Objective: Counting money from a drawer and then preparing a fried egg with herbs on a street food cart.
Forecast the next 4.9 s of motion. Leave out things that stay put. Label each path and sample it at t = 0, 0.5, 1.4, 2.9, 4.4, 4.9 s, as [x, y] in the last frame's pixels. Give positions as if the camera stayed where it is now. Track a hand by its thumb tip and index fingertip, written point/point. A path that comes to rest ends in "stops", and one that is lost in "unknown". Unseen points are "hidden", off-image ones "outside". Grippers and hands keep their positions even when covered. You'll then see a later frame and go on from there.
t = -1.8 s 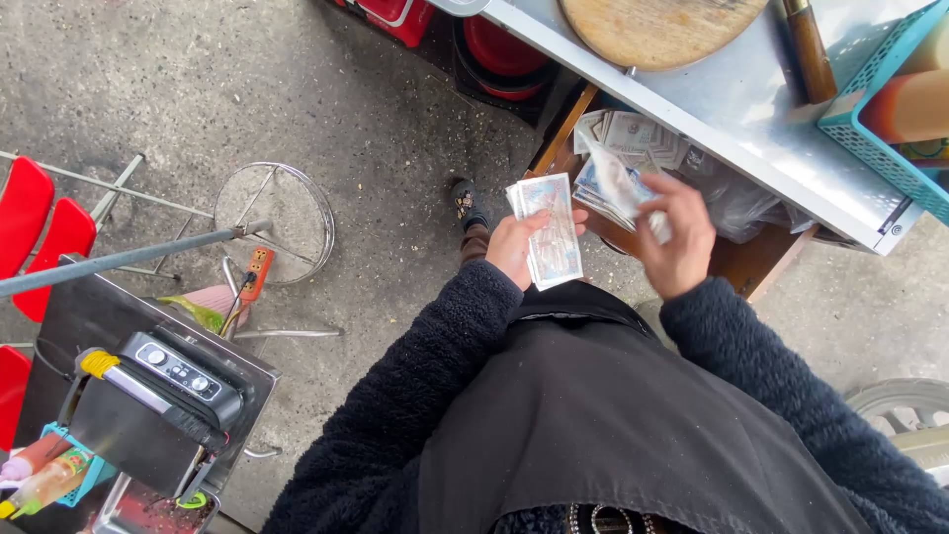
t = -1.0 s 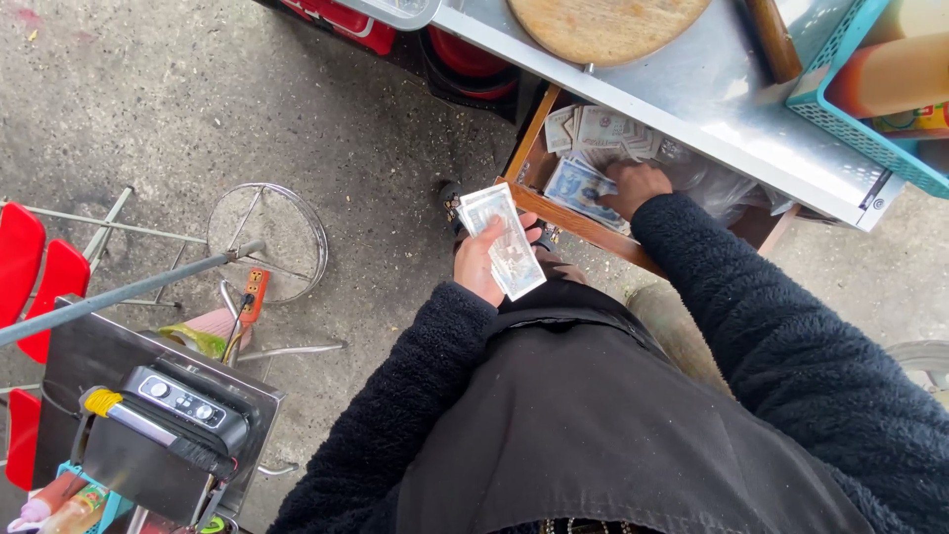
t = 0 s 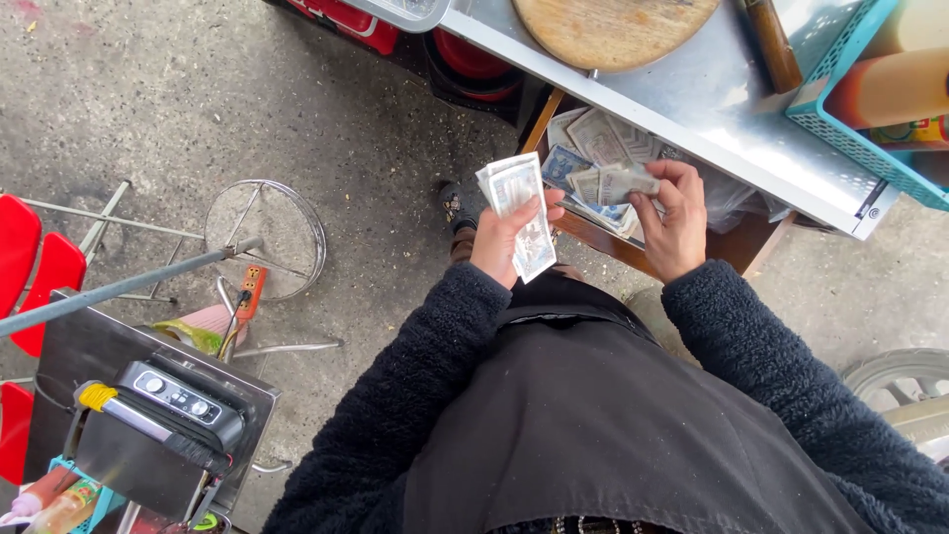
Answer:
stack of pale banknotes: [519, 212] [548, 197] [537, 222] [540, 223] [498, 220] [507, 241]
left hand: [544, 197]/[543, 187] [585, 218]/[570, 191] [528, 178]/[557, 191] [533, 187]/[554, 194] [502, 184]/[508, 192] [487, 206]/[517, 166]
right hand: [631, 191]/[639, 199] [625, 180]/[618, 178] [536, 257]/[540, 235] [580, 211]/[581, 208] [601, 191]/[611, 172] [543, 240]/[551, 242]

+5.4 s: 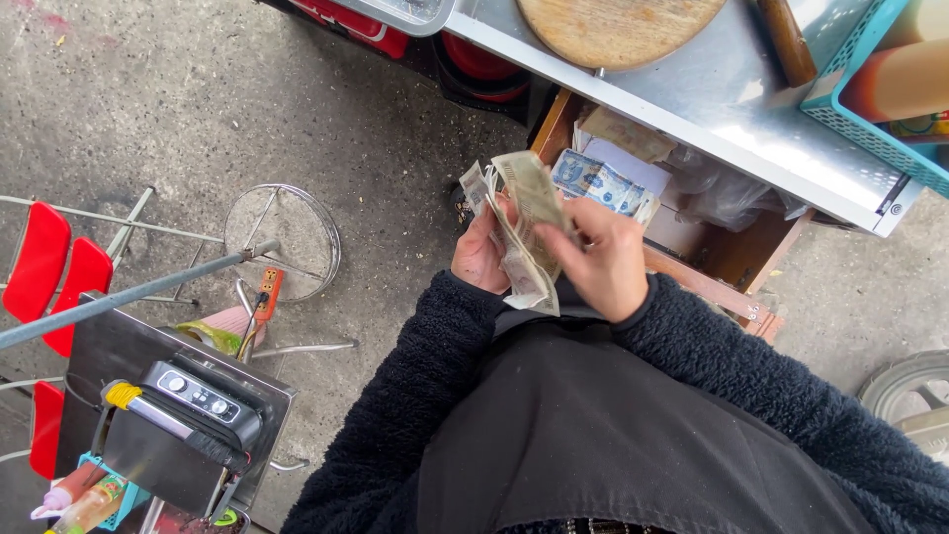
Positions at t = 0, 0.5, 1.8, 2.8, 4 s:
stack of pale banknotes: [515, 237] [529, 214] [446, 188] [631, 199] [621, 205]
yellowish banknote: [627, 133] [627, 133] [613, 123] [713, 231] [632, 179]
left hand: [487, 207]/[504, 202] [521, 186]/[527, 176] [464, 179]/[467, 171] [615, 183]/[613, 187] [595, 200]/[599, 201]
right hand: [535, 227]/[556, 233] [573, 198]/[588, 219] [631, 140]/[646, 148] [736, 224]/[733, 225] [652, 164]/[647, 165]

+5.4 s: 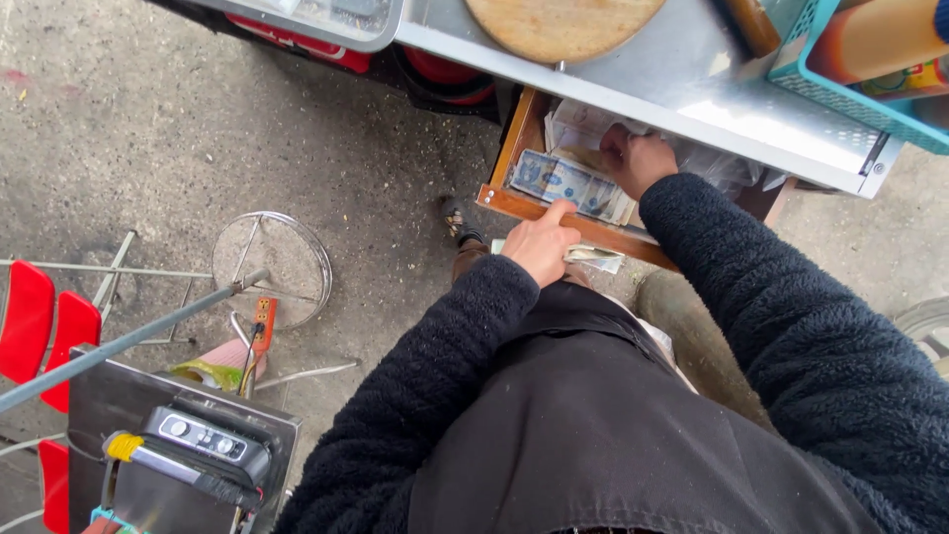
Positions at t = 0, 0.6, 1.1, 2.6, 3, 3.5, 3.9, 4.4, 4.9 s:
stack of pale banknotes: [587, 257] [574, 286] [578, 285] [509, 238] [481, 240] [474, 252] [469, 249] [466, 247] [473, 242]
bundle of pinkish banknotes: [581, 128] [581, 128] [581, 128] [581, 128] [581, 128] [581, 128] [553, 138] [569, 163] [585, 201]
yellowish banknote: [581, 157] [581, 179] hidden hidden hidden hidden hidden hidden hidden
left hand: [560, 258]/[572, 247] [547, 278]/[559, 276] [551, 281]/[563, 274] [532, 217]/[529, 205] [480, 224]/[496, 214] [472, 234]/[489, 227] [469, 233]/[485, 224] [465, 229]/[480, 221] [474, 225]/[487, 215]
right hand: [603, 154]/[609, 147] [599, 179]/[597, 167] [583, 182]/[576, 177] [517, 249]/[527, 251] [524, 215]/[533, 226] [587, 153]/[574, 93] [587, 157]/[564, 100] [612, 144]/[605, 139] [608, 167]/[601, 149]

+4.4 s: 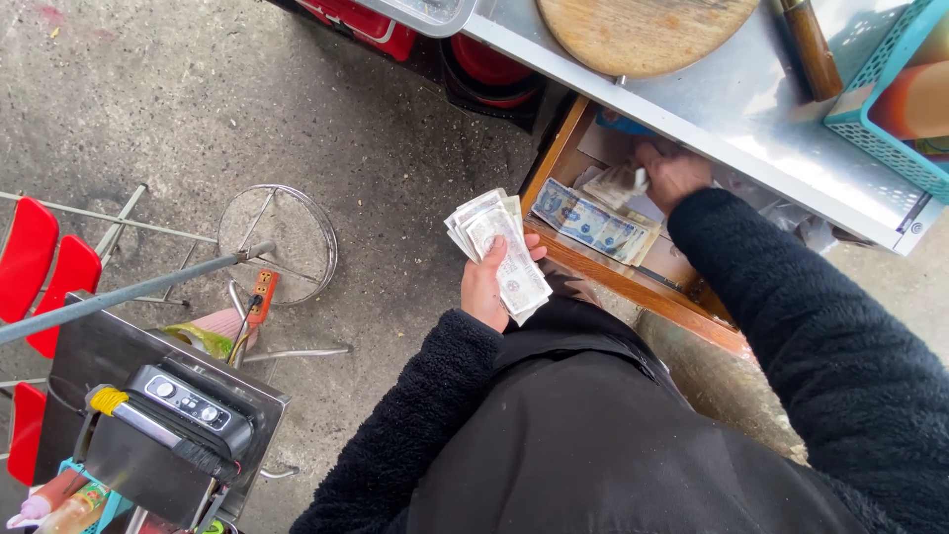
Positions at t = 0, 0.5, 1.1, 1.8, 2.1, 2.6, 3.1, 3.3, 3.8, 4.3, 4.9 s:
stack of pale banknotes: [500, 252] [507, 248] [528, 249] [545, 242] [552, 243] [552, 238] [553, 243] [553, 246] stops
bundle of pinkish banknotes: [617, 185] [642, 224] [660, 221] [615, 212] [607, 204] [603, 200] [601, 206] [600, 210] [602, 212] [600, 217] [595, 221]
left hand: [503, 235]/[515, 228] [512, 232]/[523, 224] [543, 230]/[569, 203] [532, 223]/[560, 204] [531, 222]/[559, 202] [532, 213]/[559, 200] [531, 217]/[558, 200] [530, 218]/[559, 203] [532, 220]/[559, 206] [535, 223]/[562, 212] [530, 226]/[554, 215]
right hand: [650, 172]/[643, 166] [651, 194]/[645, 176] [641, 228]/[667, 180] [625, 234]/[669, 198] [613, 239]/[633, 247] [600, 245]/[606, 264] [583, 254]/[590, 237] [583, 253]/[600, 242] [582, 249]/[598, 252] [588, 250]/[597, 242] [563, 270]/[590, 247]

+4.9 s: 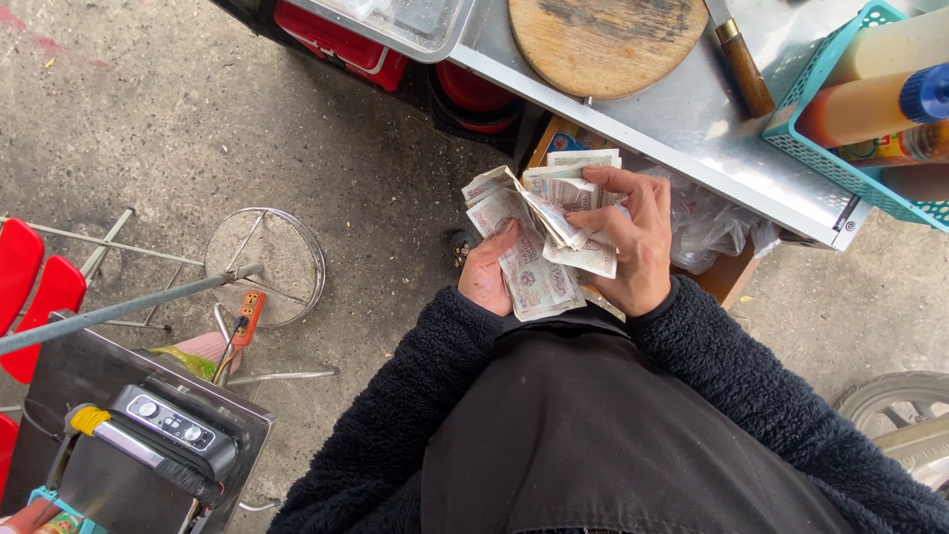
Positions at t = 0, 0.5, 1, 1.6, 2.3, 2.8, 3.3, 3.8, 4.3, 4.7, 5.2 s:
stack of pale banknotes: [534, 234] [528, 239] [554, 216] [519, 232] [536, 254] [563, 226] [525, 234] [520, 239] [541, 224] stops
bundle of pinkish banknotes: [574, 196] [597, 212] hidden hidden hidden hidden hidden hidden hidden hidden hidden
left hand: [517, 215]/[538, 205] [518, 215]/[535, 202] [534, 193]/[553, 186] [552, 230]/[529, 206] [515, 205]/[510, 189] [568, 237]/[555, 198] [543, 229]/[554, 226] [538, 236]/[546, 226] [582, 234]/[561, 205] [578, 236]/[556, 209] [579, 232]/[561, 200]
right hand: [548, 245]/[571, 223] [591, 203]/[596, 184] [548, 223]/[579, 194] [538, 247]/[541, 228] [570, 260]/[558, 243] [577, 234]/[577, 222] [660, 181]/[673, 179] [680, 199]/[684, 200] [608, 201]/[608, 210] [579, 206]/[586, 226] [571, 203]/[581, 224]

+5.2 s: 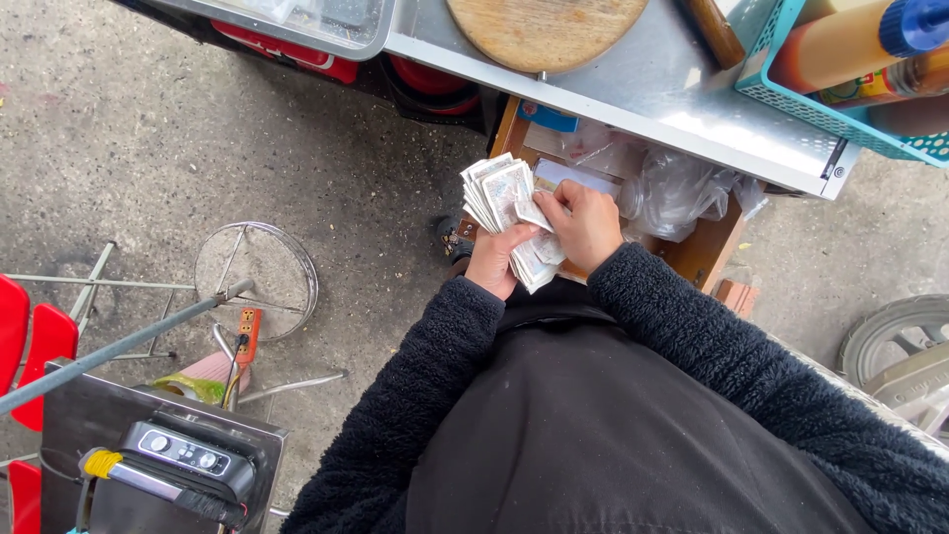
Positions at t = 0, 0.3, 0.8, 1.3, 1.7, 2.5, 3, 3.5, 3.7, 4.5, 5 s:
stack of pale banknotes: [510, 220] [506, 216] [506, 208] [552, 147] [556, 158] stops
wooden drawer: [611, 205] [611, 205] [611, 205] [611, 205] [611, 205] [611, 205] [611, 205] [611, 205] [611, 205] [599, 230] [619, 235]
clear bag of small plastic cups: [670, 197] [670, 197] [670, 197] [670, 197] [699, 179] [698, 256] [648, 325] [625, 456] [630, 455] [678, 398] [669, 374]
left hand: [550, 224]/[529, 191] [540, 202]/[525, 187] [519, 187]/[530, 179] [549, 202]/[535, 182] [611, 189]/[612, 178] [638, 242]/[643, 241] [619, 327]/[615, 326] [597, 377]/[591, 373] [600, 354]/[590, 344] [512, 276]/[520, 268] [580, 325]/[572, 279]
right hand: [539, 193]/[554, 213] [526, 194]/[536, 222] [513, 217]/[509, 213] [574, 150]/[608, 150] [628, 217]/[641, 193] [650, 279]/[652, 250] [636, 300]/[640, 295] [613, 325]/[639, 303] [647, 329]/[635, 298] [602, 324]/[632, 318] [623, 310]/[618, 315]

